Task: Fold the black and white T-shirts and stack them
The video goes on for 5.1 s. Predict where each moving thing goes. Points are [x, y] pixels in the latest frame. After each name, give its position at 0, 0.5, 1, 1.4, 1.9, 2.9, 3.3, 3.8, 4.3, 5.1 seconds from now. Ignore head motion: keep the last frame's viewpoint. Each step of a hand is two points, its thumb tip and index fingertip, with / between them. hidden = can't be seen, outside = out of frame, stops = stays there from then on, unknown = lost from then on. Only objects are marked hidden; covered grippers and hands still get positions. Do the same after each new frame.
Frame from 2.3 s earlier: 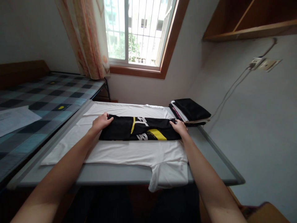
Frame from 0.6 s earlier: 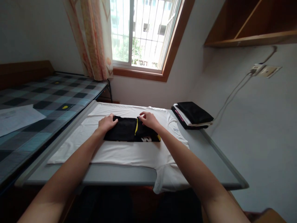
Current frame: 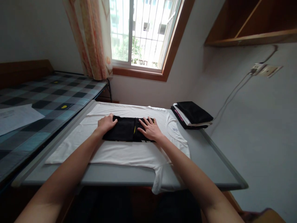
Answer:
black printed T-shirt: [132, 129] [133, 130] [135, 128] [148, 131] [148, 129] [148, 129] [181, 105] [196, 109] stops
white T-shirt: [132, 149] [132, 149] [132, 149] [132, 149] [132, 149] [132, 149] [132, 149] [132, 149] [132, 149] [136, 129]
left hand: [117, 120]/[113, 118] [118, 122]/[112, 124] [122, 115]/[121, 115] [153, 112]/[149, 115] [139, 122]/[138, 119] [139, 126]/[140, 122] [138, 126]/[140, 122] [139, 128]/[140, 125] [140, 129]/[141, 127] [126, 125]/[124, 118]
right hand: [138, 128]/[139, 120] [142, 129]/[142, 121] [142, 132]/[136, 126] [157, 116]/[152, 122] [155, 124]/[157, 121] [155, 125]/[154, 124] [184, 97]/[182, 94] [180, 115]/[186, 110] [175, 112]/[180, 106] [156, 124]/[158, 118]

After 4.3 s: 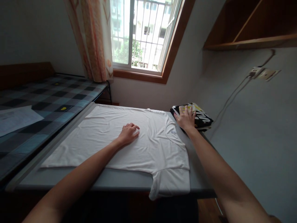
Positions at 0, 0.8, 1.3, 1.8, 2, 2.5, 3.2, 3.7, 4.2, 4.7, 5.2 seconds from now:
white T-shirt: [135, 143] [134, 132] [135, 129] stops
left hand: [138, 132]/[139, 130] [125, 128]/[123, 120] [125, 125]/[124, 119] [116, 122]/[114, 116] [114, 121]/[113, 117] [122, 127]/[121, 120] unknown
right hand: [174, 115]/[179, 109] [155, 126]/[157, 121] [160, 123]/[163, 119] [156, 128]/[159, 122] [156, 127]/[159, 122] [157, 129]/[160, 124] [157, 130]/[160, 125] unknown

